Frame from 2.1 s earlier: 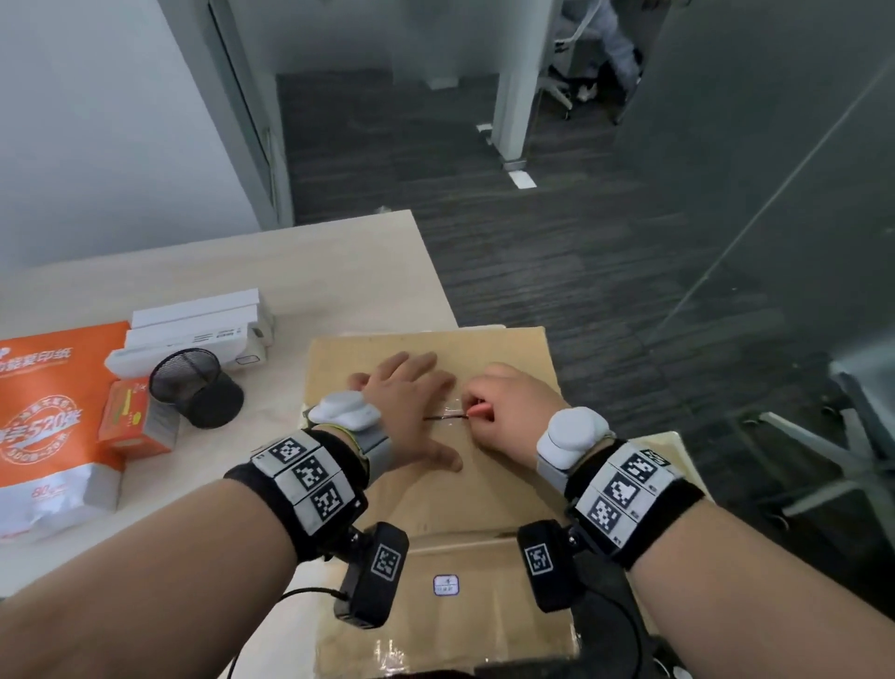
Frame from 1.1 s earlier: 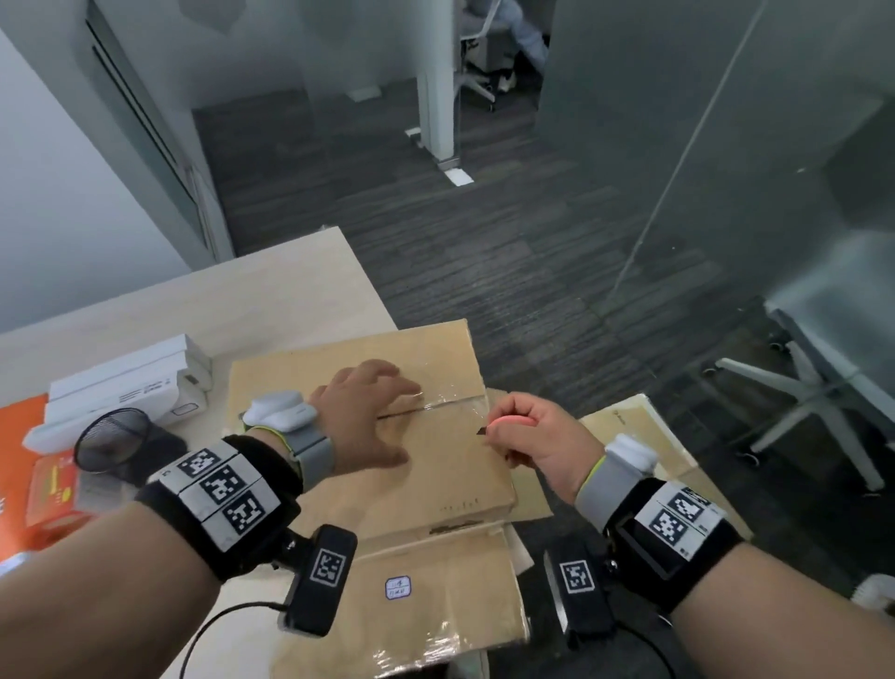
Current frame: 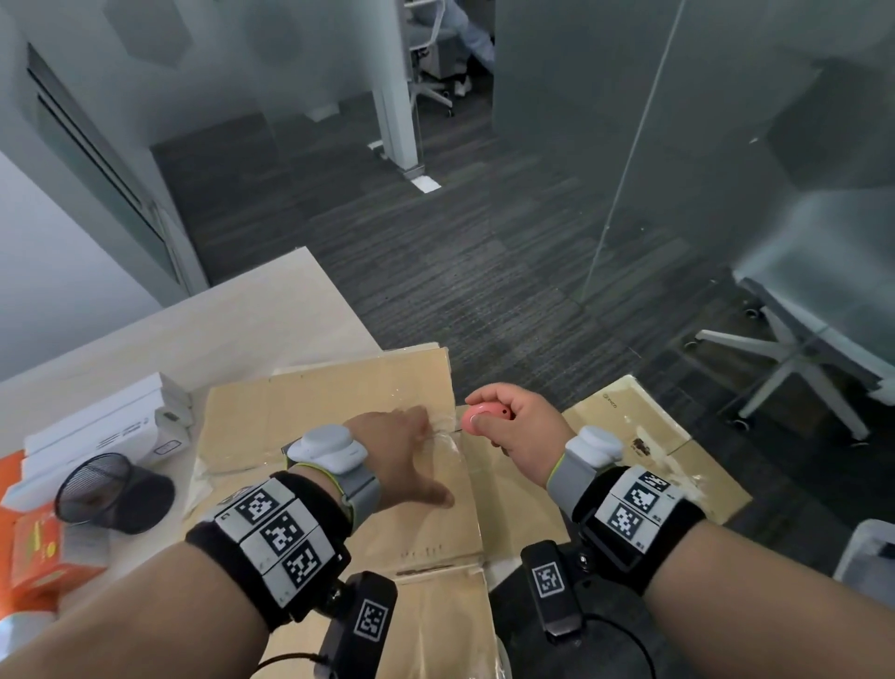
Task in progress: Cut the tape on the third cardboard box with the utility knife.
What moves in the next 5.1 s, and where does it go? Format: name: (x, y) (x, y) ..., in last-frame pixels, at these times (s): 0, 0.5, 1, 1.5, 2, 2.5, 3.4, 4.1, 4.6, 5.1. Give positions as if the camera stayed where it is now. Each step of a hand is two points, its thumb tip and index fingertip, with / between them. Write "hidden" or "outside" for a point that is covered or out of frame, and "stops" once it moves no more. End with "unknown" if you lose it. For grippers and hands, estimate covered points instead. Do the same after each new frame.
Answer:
small pink utility knife: (482, 416) (483, 426) (483, 459) (492, 413) (485, 400) (483, 398) (493, 405) (285, 433) (136, 479) (154, 481)
brown PICO cardboard box: (343, 473) (344, 472) (345, 473) (345, 467) (355, 466) (351, 464) (350, 466) (302, 491) (289, 493) (285, 497)
left hand: (452, 501)/(419, 438) (453, 505)/(420, 437) (454, 500)/(425, 440) (435, 445)/(440, 370) (426, 428)/(441, 371) (422, 430)/(437, 377) (421, 421)/(423, 399) (273, 423)/(300, 447) (154, 473)/(156, 470) (167, 479)/(168, 483)
right hand: (469, 418)/(466, 402) (469, 426)/(466, 414) (480, 460)/(473, 454) (486, 412)/(486, 404) (476, 397)/(480, 391) (474, 395)/(476, 388) (493, 404)/(492, 398) (285, 427)/(295, 430) (217, 527)/(253, 479) (204, 541)/(276, 498)

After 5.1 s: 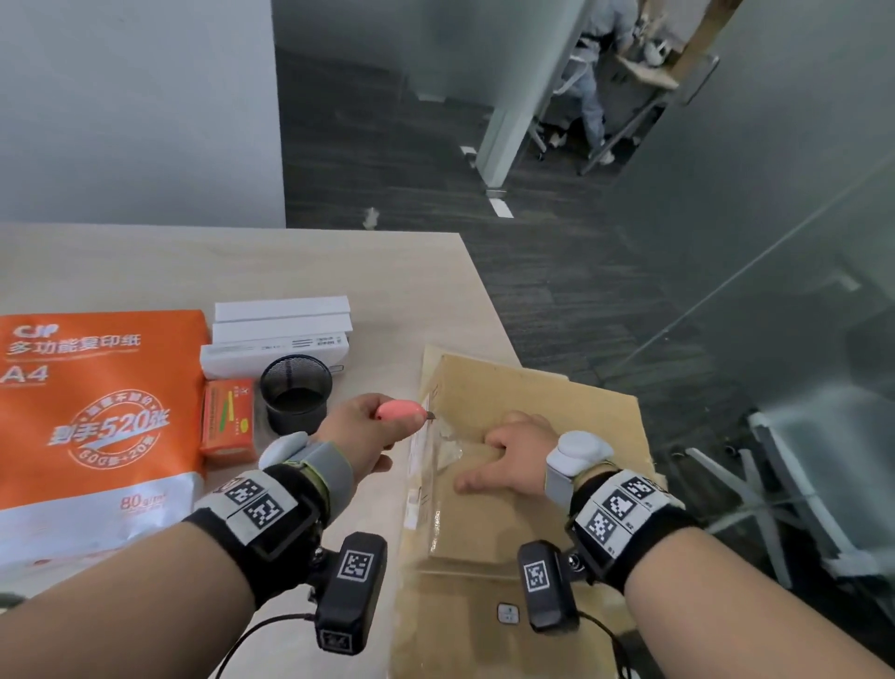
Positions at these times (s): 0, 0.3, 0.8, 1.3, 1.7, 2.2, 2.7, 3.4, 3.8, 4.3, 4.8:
small pink utility knife: (401, 412) (416, 414) (424, 417) (419, 417) (420, 449) (390, 423) (387, 423) (406, 435) (414, 457) (393, 466) (317, 525)
brown PICO cardboard box: (529, 476) (528, 475) (529, 476) (528, 474) (528, 475) (526, 475) (503, 488) (506, 487) (506, 488) (508, 491) (505, 496)
left hand: (421, 416)/(407, 417) (430, 417)/(424, 421) (438, 429)/(425, 433) (434, 430)/(424, 434) (432, 463)/(425, 468) (406, 425)/(402, 428) (400, 417)/(394, 427) (421, 428)/(413, 438) (423, 450)/(419, 463) (406, 466)/(399, 471) (335, 532)/(320, 516)
right hand: (454, 487)/(497, 470) (455, 482)/(496, 472) (455, 483)/(496, 474) (456, 484)/(491, 474) (458, 481)/(500, 472) (490, 436)/(482, 410) (479, 471)/(466, 381) (490, 470)/(464, 382) (489, 473)/(465, 383) stops

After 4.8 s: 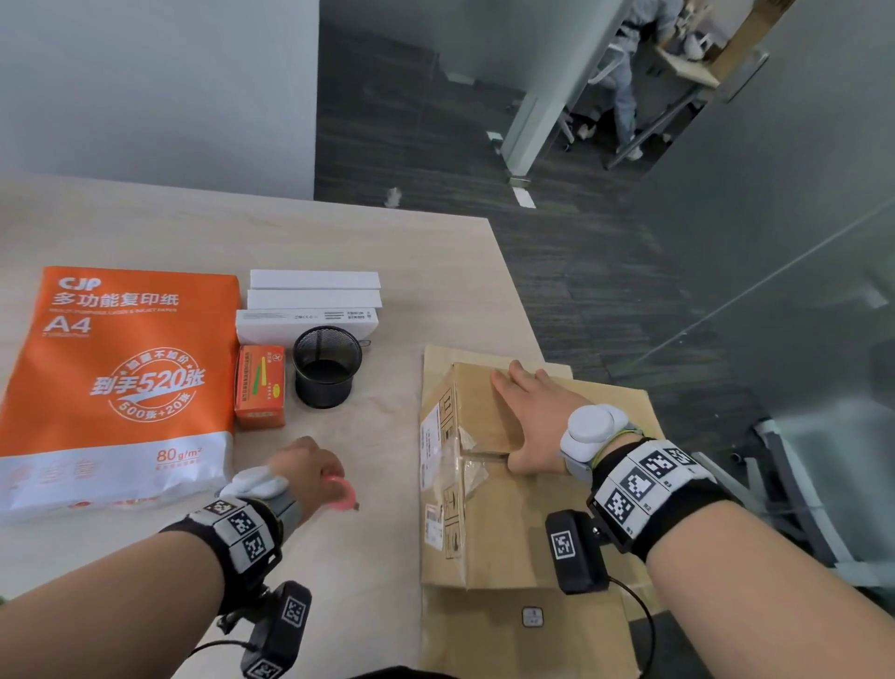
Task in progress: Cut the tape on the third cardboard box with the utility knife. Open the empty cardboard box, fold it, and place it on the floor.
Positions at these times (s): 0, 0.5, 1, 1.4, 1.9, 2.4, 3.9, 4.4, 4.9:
brown PICO cardboard box: (529, 479) (536, 481) (582, 510) (613, 582) (613, 561) (636, 547) (692, 508) (569, 540) (535, 522)
left hand: (357, 500)/(342, 484) (455, 431)/(457, 431) (536, 538)/(506, 466) (544, 615)/(550, 578) (531, 612)/(581, 532) (540, 529)/(555, 488) (545, 553)/(536, 517) (476, 518)/(465, 479) (425, 485)/(412, 436)
right hand: (511, 461)/(494, 370) (508, 453)/(500, 382) (601, 491)/(593, 471) (694, 615)/(661, 603) (666, 611)/(672, 590) (784, 554)/(758, 522) (761, 678)/(710, 606) outside/(616, 634) (647, 576)/(664, 553)

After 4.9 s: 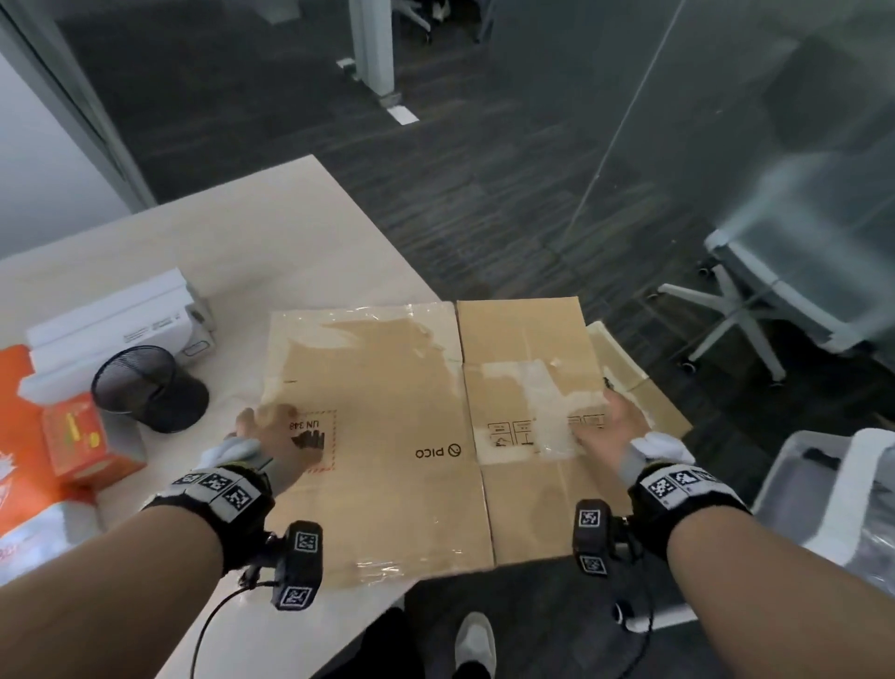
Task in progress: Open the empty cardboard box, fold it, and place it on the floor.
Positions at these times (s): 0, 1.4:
brown PICO cardboard box: (445, 434) (569, 358)
left hand: (317, 451)/(292, 412) (466, 285)/(417, 267)
right hand: (569, 431)/(588, 401) (703, 358)/(725, 370)

